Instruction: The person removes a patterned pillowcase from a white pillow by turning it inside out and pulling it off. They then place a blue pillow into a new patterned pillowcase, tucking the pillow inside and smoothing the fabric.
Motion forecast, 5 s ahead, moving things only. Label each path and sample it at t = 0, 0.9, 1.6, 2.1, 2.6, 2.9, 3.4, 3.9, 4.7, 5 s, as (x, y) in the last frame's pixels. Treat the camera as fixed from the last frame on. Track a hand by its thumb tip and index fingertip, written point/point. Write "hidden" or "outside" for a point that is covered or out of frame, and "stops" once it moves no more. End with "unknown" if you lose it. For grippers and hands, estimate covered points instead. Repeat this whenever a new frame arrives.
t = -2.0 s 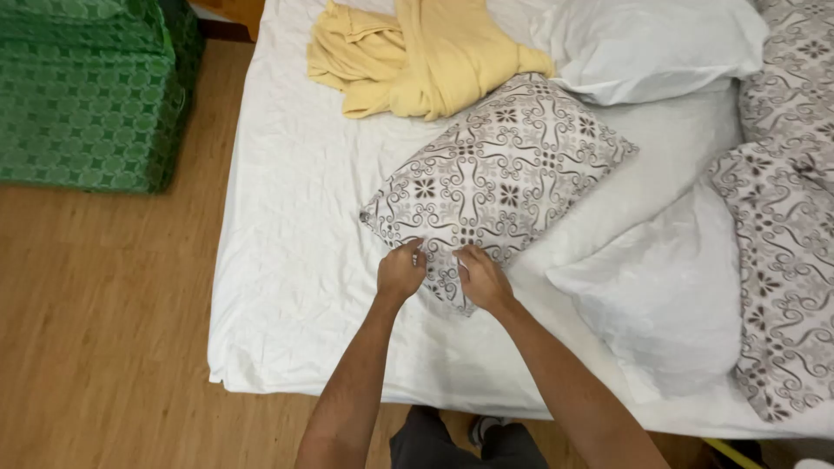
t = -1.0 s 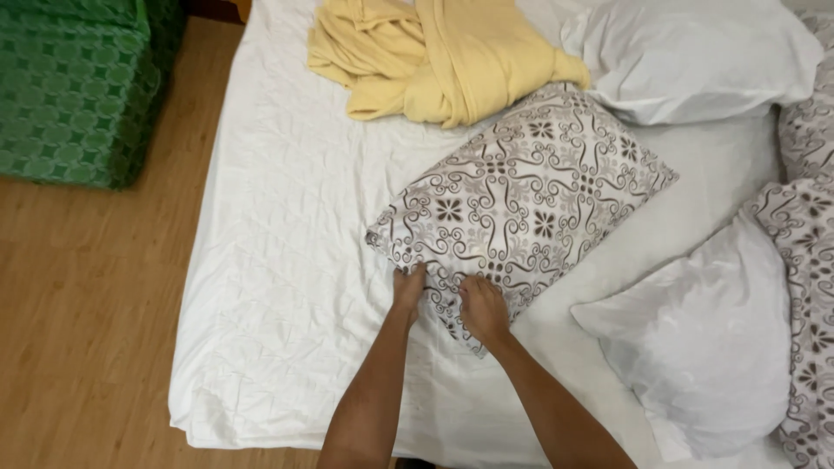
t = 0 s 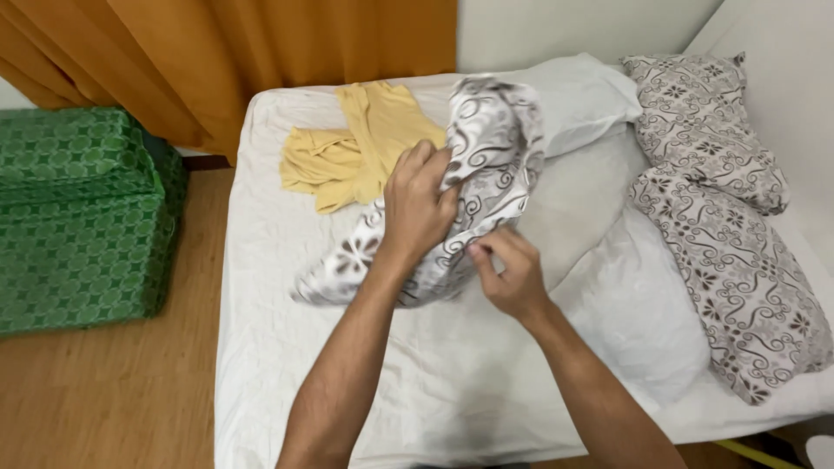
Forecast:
patterned pillowcase: (450, 228) (455, 302) (439, 315) (459, 326) (458, 337) (480, 338) (500, 330) (508, 325) (515, 336) (520, 352)
white pillow with green logos: hidden hidden hidden (519, 272) (525, 292) (549, 287) (551, 291) (552, 294) (537, 309) (538, 307)
left hand: (452, 183)/(450, 156) (492, 228)/(478, 225) (545, 297)/(528, 246) (492, 248)/(493, 235) (520, 263)/(511, 246) (510, 305)/(480, 269) (461, 254)/(460, 263) (502, 274)/(456, 236) (461, 283)/(445, 248) (467, 278)/(459, 257)
right hand: (473, 246)/(478, 248) (524, 285)/(533, 237) (559, 254)/(553, 241) (546, 249)/(541, 225) (543, 244)/(531, 247) (560, 236)/(546, 235) (513, 281)/(504, 254) (535, 257)/(501, 225) (501, 263)/(465, 244) (501, 254)/(472, 240)

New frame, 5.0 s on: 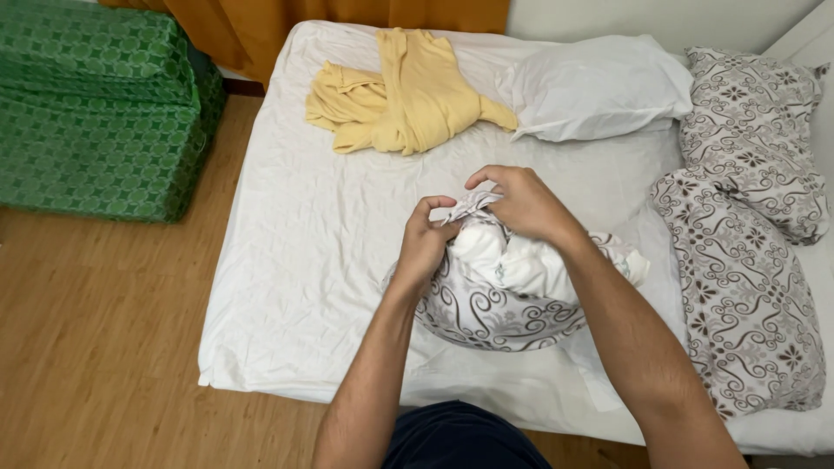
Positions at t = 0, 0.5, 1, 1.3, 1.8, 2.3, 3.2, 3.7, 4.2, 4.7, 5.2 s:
patterned pillowcase: (495, 306) (487, 283) (498, 259) (500, 261) (494, 264) (469, 258) (465, 261) (462, 284) (471, 307) (474, 316) (447, 290)
white pillow with green logos: (519, 263) (485, 231) (522, 197) (517, 197) (528, 195) (494, 183) (471, 199) (457, 224) (431, 256) (427, 268) (419, 227)
left hand: (458, 224)/(455, 203) (428, 206)/(424, 196) (453, 204)/(472, 177) (436, 217)/(450, 196) (490, 195)/(482, 142) (428, 194)/(437, 176) (461, 175)/(480, 165) (481, 211)/(495, 195) (524, 248)/(488, 181) (510, 258)/(530, 224) (465, 218)/(480, 190)
right hand: (493, 204)/(468, 186) (495, 241)/(491, 209) (524, 200)/(517, 191) (541, 173)/(532, 165) (488, 191)/(493, 177) (525, 214)/(526, 205) (531, 228)/(534, 226) (553, 201)/(540, 171) (517, 205)/(508, 197) (503, 222)/(491, 219) (511, 222)/(500, 213)

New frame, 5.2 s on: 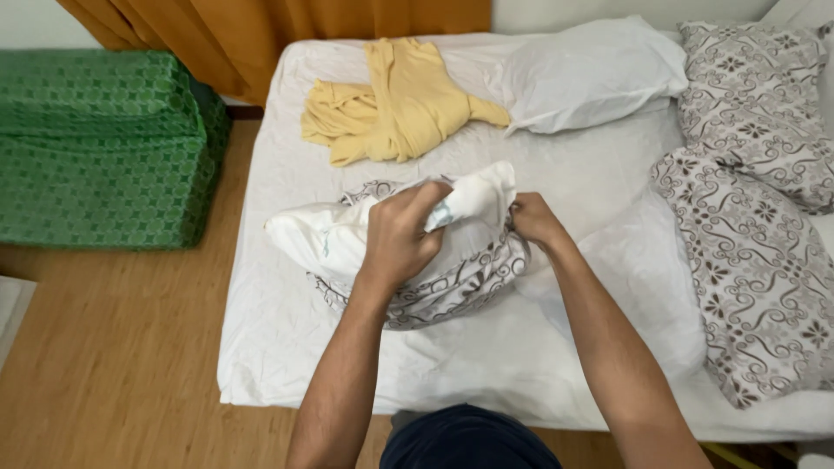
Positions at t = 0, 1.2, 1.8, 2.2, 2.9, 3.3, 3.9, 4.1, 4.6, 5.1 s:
patterned pillowcase: (443, 289) (438, 278) (452, 265) (462, 252) (475, 252) (478, 247) (470, 262) (483, 259) (429, 272) (420, 274)
white pillow with green logos: (391, 232) (408, 201) (452, 174) (482, 166) (534, 185) (532, 173) (520, 176) (509, 176) (506, 183) (480, 179)
left hand: (437, 218)/(447, 189) (453, 166)/(463, 135) (448, 191)/(427, 157) (400, 202)/(383, 182) (429, 208)/(432, 205) (421, 214)/(425, 211) (426, 241)/(420, 232) (486, 258)/(474, 235) (479, 286)/(486, 280) (488, 258)/(473, 223)
right hand: (501, 215)/(489, 207) (486, 250)/(489, 240) (507, 192)/(507, 177) (541, 185)/(543, 170) (487, 187)/(478, 176) (506, 172)/(493, 158) (529, 154)/(521, 137) (499, 162)/(492, 147) (467, 158)/(453, 141) (463, 216)/(463, 185)

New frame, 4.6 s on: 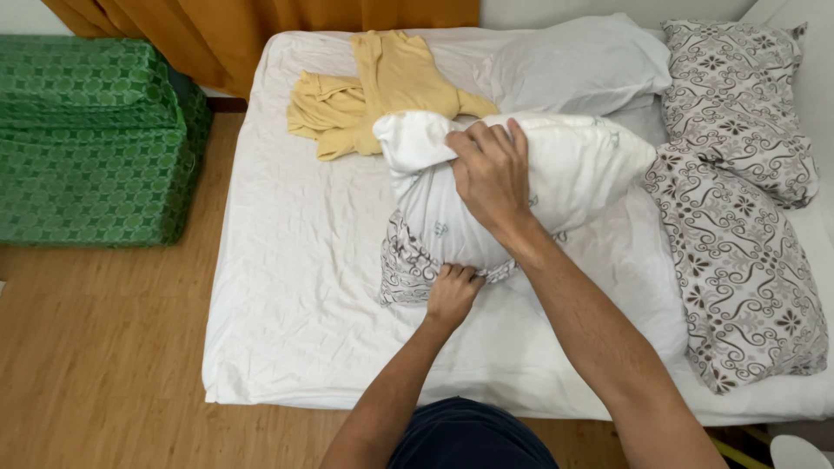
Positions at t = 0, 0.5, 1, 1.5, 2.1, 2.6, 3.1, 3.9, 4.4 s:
patterned pillowcase: (424, 271) (415, 273) (479, 264) (467, 282) (461, 278) (506, 280) (522, 268) (554, 239) (545, 255)
white pillow with green logos: (502, 182) (475, 178) (445, 171) (390, 230) (382, 209) (403, 234) (380, 238) (414, 250) (395, 263)
left hand: (473, 285)/(480, 279) (482, 257)/(468, 222) (465, 247)/(475, 204) (462, 218)/(465, 196) (461, 217)/(474, 204) (423, 223)/(427, 206) (457, 236)/(461, 220) (413, 222)/(419, 215) (466, 266)/(465, 251)
right hand: (463, 157)/(449, 140) (459, 215)/(459, 184) (508, 252)/(499, 239) (498, 264)/(493, 261) (512, 224)/(506, 233) (507, 215)/(507, 212) (480, 226)/(480, 234) (515, 214)/(515, 209) (476, 239)/(476, 234)

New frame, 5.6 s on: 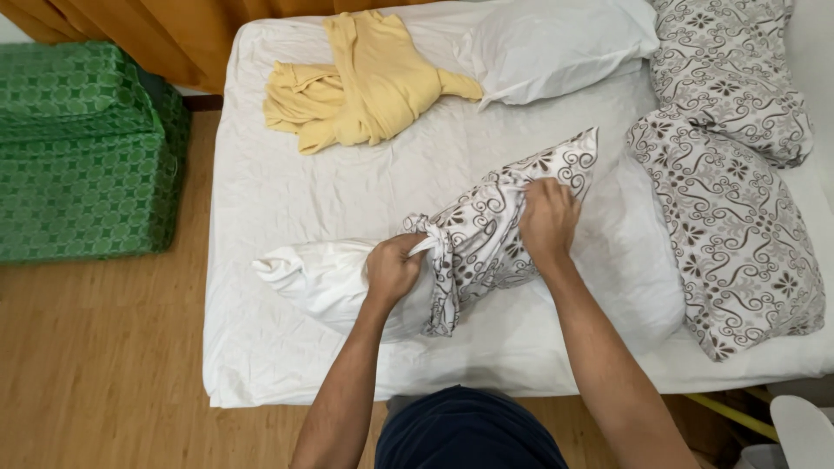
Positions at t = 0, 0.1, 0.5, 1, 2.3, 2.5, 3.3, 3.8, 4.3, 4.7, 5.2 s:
patterned pillowcase: (498, 234) (489, 237) (487, 251) (512, 235) (494, 244) (482, 246) (488, 244) (480, 240) (502, 228) (521, 241) (506, 260)
white pillow with green logos: (358, 287) (355, 287) (348, 298) (356, 275) (382, 271) (377, 271) (374, 268) (367, 258) (380, 247) (354, 290) (360, 317)
left hand: (422, 248)/(429, 236) (423, 251)/(429, 236) (422, 255)/(426, 244) (419, 257)/(415, 232) (415, 303)/(420, 275) (415, 320)/(414, 292) (410, 317)/(414, 288) (371, 274)/(377, 267) (411, 245)/(415, 223) (383, 239)/(385, 217) (386, 277)/(391, 263)
right hand: (533, 197)/(528, 189) (515, 212)/(495, 189) (495, 217)/(488, 213) (494, 206)/(488, 201) (474, 274)/(467, 243) (462, 320)/(450, 287) (488, 301)/(480, 293) (534, 274)/(540, 272) (455, 265)/(461, 237) (466, 227)/(450, 216) (480, 254)/(458, 240)

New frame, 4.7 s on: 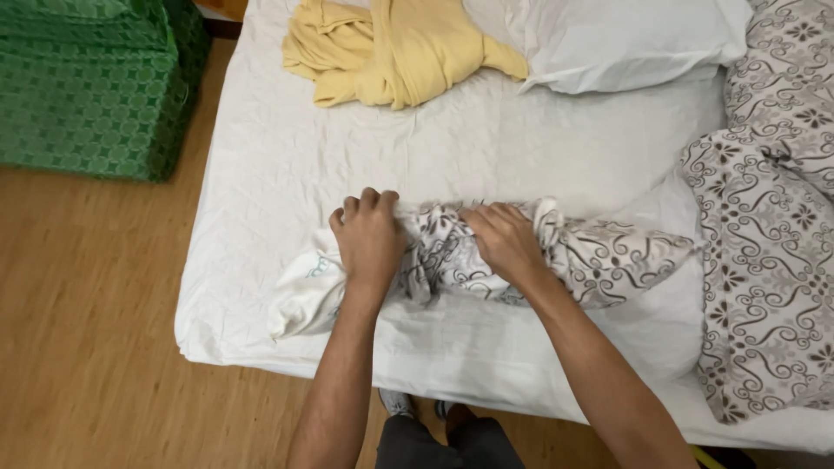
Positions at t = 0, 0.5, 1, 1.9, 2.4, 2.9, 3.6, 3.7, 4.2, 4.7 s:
patterned pillowcase: (541, 254) (518, 267) (525, 258) (505, 250) (467, 253) (495, 290) (507, 261) (505, 260) (503, 254) (511, 248)
white pillow with green logos: (345, 274) (350, 297) (375, 289) (338, 288) (285, 296) (360, 283) (370, 268) (370, 267) (370, 268) (370, 250)
left hand: (388, 223)/(394, 198) (386, 260)/(393, 246) (397, 260)/(397, 249) (424, 250)/(429, 241) (370, 244)/(374, 240) (421, 248)/(425, 238) (414, 327)/(431, 293) (416, 333)/(430, 292) (409, 293)/(415, 271) (381, 242)/(389, 232)
right hand: (483, 226)/(467, 211) (492, 254)/(471, 234) (515, 244)/(509, 236) (535, 253)/(536, 238) (556, 238)/(555, 226) (540, 232)/(546, 243) (472, 310)/(469, 298) (475, 308)/(468, 299) (511, 283)/(506, 282) (566, 250)/(568, 251)

